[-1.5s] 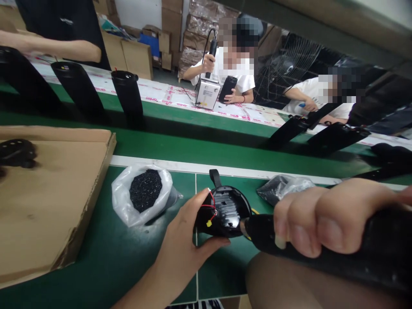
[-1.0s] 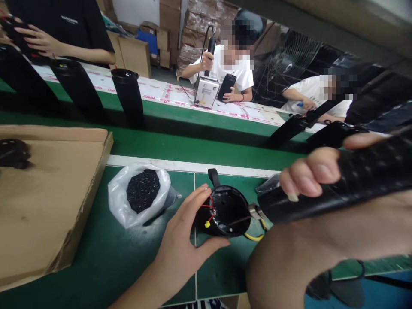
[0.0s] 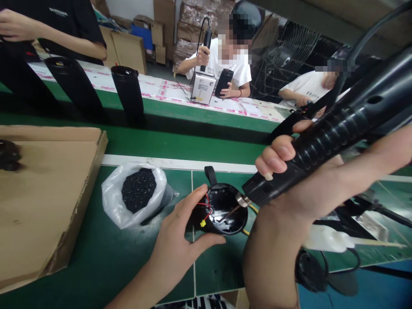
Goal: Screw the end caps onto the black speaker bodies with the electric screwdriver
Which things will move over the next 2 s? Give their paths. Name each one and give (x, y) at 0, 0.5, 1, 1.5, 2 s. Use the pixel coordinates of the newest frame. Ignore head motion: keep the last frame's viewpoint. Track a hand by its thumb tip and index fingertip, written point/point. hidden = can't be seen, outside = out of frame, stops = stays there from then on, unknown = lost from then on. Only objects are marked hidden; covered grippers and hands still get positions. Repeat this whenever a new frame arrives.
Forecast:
black electric screwdriver: (332, 137) (287, 131) (284, 131) (283, 130) (305, 126)
right hand: outside/(298, 131) (330, 126)/(265, 130) (326, 122)/(263, 130) (326, 123)/(261, 131) (361, 120)/(271, 131)

